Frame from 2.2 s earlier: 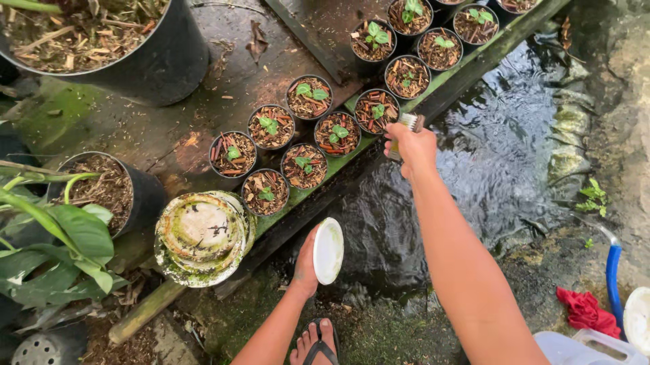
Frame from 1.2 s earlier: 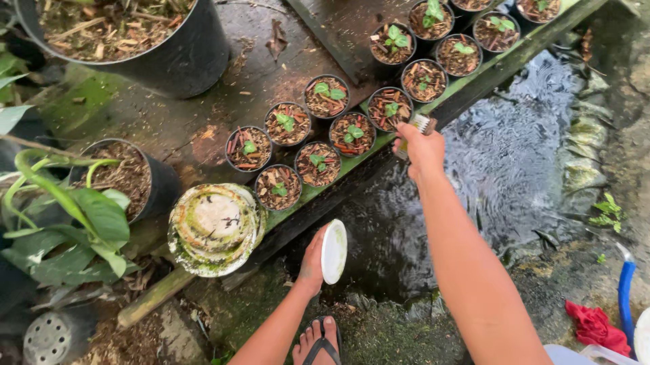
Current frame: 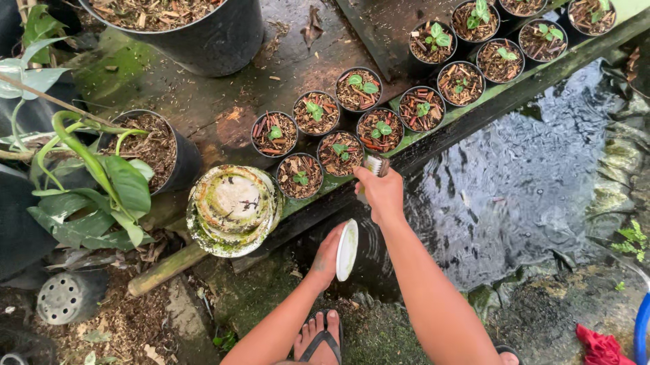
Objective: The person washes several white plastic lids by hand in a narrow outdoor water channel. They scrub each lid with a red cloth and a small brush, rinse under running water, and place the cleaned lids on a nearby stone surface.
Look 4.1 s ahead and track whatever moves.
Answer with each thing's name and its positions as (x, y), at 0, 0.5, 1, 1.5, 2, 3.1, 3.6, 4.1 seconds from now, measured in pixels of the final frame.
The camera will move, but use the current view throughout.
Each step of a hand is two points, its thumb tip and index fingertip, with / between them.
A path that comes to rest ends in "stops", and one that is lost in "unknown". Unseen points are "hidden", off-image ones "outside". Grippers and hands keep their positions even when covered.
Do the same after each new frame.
white plastic lid with green algae: (346, 250) (340, 245) (352, 245) (352, 238) (362, 247) (365, 265) (359, 273) (362, 248)
small wooden scrub brush: (375, 169) (437, 261) (440, 270) (459, 268) (363, 251) (381, 230) (414, 253) (435, 268)
left hand: (338, 230)/(349, 223) (316, 226)/(342, 222) (324, 220)/(360, 219) (327, 216)/(356, 212) (354, 225)/(366, 226) (358, 242)/(373, 230) (366, 246)/(381, 237) (338, 229)/(366, 228)
right hand: (356, 167)/(361, 169) (436, 238)/(433, 246) (449, 250)/(442, 255) (467, 254)/(461, 257) (380, 251)/(369, 244) (382, 248)/(374, 235) (386, 260)/(368, 256) (436, 257)/(429, 254)

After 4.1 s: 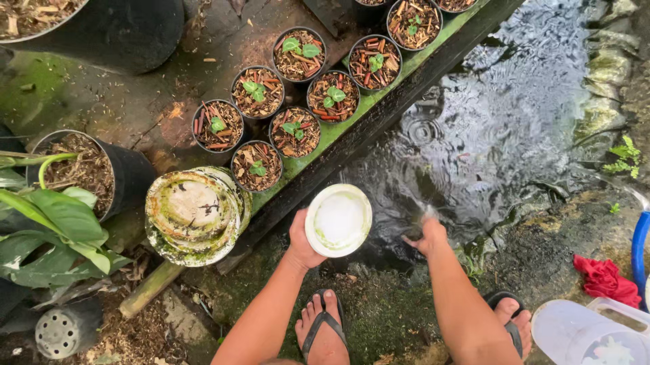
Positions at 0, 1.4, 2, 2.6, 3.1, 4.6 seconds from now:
white plastic lid with green algae: (338, 220) (344, 230) (341, 235) (333, 217) (339, 216) (342, 234)
small wooden scrub brush: (425, 220) (357, 193) (351, 207) (416, 222) (347, 173) (362, 209)
left hand: (310, 205)/(340, 198) (326, 211)/(347, 196) (329, 214)/(347, 199) (300, 201)/(332, 192) (314, 197)/(339, 188) (333, 218)/(351, 201)
right hand: (424, 209)/(417, 208) (367, 207)/(352, 197) (367, 210)/(353, 203) (426, 208)/(418, 202) (356, 195)/(347, 171) (370, 215)/(359, 214)

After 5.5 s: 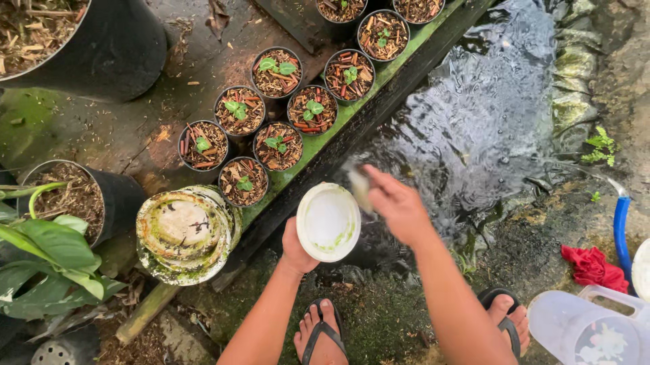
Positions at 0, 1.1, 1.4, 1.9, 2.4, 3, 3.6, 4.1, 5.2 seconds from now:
white plastic lid with green algae: (328, 222) (327, 224) (331, 224) (329, 230) (336, 227) (335, 236) (320, 233) (314, 217) (318, 221)
small wooden scrub brush: (361, 188) (352, 189) (346, 193) (359, 187) (384, 191) (349, 245) (369, 208) (382, 198) (347, 227)
left hand: (304, 213)/(331, 204) (303, 229)/(321, 193) (309, 230)/(327, 193) (322, 230)/(330, 201) (334, 241)/(337, 203) (331, 257)/(343, 216) (300, 242)/(314, 200) (285, 227)/(313, 199) (314, 224)/(314, 193)
right hand: (371, 196)/(362, 177) (357, 203)/(353, 181) (357, 207)/(350, 189) (370, 203)/(364, 188) (392, 196)/(387, 181) (364, 233)/(347, 240) (376, 212)/(370, 197) (391, 193)/(386, 179) (353, 239)/(338, 215)

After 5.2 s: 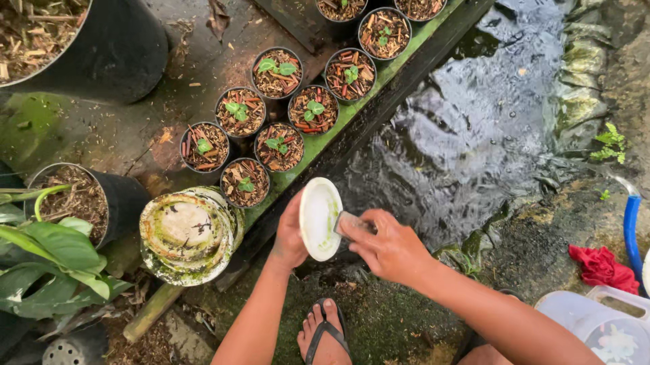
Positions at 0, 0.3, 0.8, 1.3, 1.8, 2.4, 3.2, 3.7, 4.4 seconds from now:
white plastic lid with green algae: (321, 219) (322, 217) (333, 222) (346, 224) (326, 206) (325, 202) (319, 215) (344, 237) (352, 221)
small wooden scrub brush: (350, 226) (349, 217) (362, 207) (356, 188) (408, 216) (335, 198) (353, 214) (339, 193) (386, 190)
left hand: (317, 223)/(317, 191) (315, 231)/(316, 189) (329, 247)/(323, 190) (332, 236)/(327, 196) (316, 215)/(307, 185) (326, 206)/(311, 182) (312, 224)/(306, 188) (335, 246)/(335, 205) (298, 207)/(336, 188)
right hand: (357, 238)/(341, 213) (360, 240)/(344, 218) (372, 201)/(363, 186) (358, 199)/(356, 171) (411, 209)/(412, 204) (344, 224)/(338, 196) (355, 218)/(350, 192) (348, 219)/(341, 189) (383, 212)/(389, 187)

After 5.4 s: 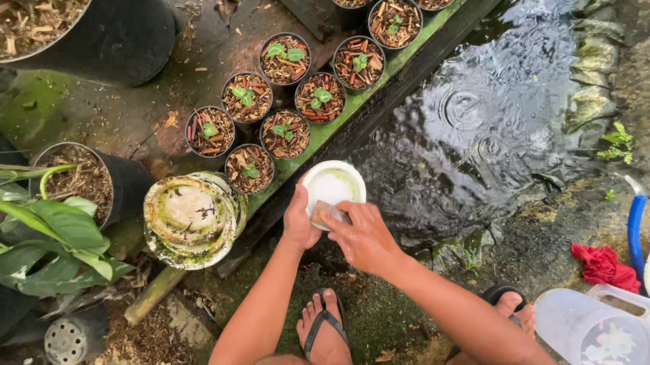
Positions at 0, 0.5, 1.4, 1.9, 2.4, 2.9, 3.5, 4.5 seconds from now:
white plastic lid with green algae: (333, 192) (337, 182) outside outside outside outside outside hidden
small wooden scrub brush: (326, 216) (404, 223) outside outside outside outside (649, 188) (646, 261)
white plastic lid with brown stains: (647, 276) (647, 276) (647, 276) (647, 276) (647, 276) outside (544, 207) (375, 232)
left hand: (296, 186)/(320, 174) (328, 198)/(338, 172) (458, 215)/(459, 178) unknown
right hand: (338, 233)/(326, 211) (416, 241)/(398, 218) outside outside outside outside (581, 206)/(575, 172) (560, 286)/(546, 246)

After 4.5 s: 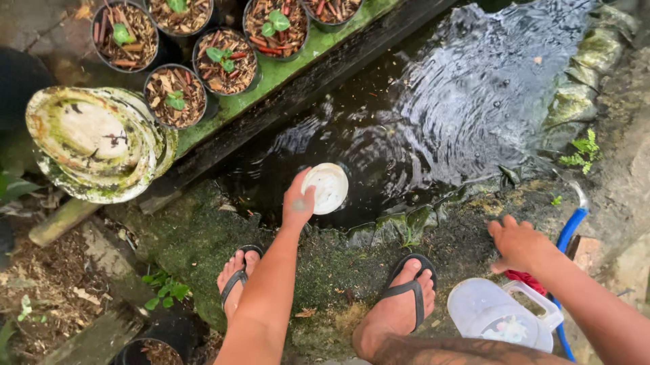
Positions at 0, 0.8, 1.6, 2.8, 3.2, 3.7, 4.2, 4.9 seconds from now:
white plastic lid with brown stains: (326, 189) (329, 191) (322, 185) (342, 200) (340, 184) (352, 188) (362, 187) (354, 176)
red cloth: (524, 280) (439, 187) (320, 187) (335, 191) (344, 211) (354, 191) (380, 200) (612, 243)
left hand: (312, 188)/(309, 170) (319, 199)/(313, 176) (279, 183)/(317, 171) (324, 176)/(345, 170) (326, 171)/(342, 161) (328, 168)/(353, 164) (346, 165)/(372, 163) (371, 199)/(372, 163)
right hand: (493, 269)/(492, 230) (453, 176)/(438, 172) (321, 204)/(317, 191) (357, 206)/(344, 201) (346, 210)/(336, 204) (366, 215)/(350, 202) (397, 227)/(381, 220) (606, 255)/(602, 246)

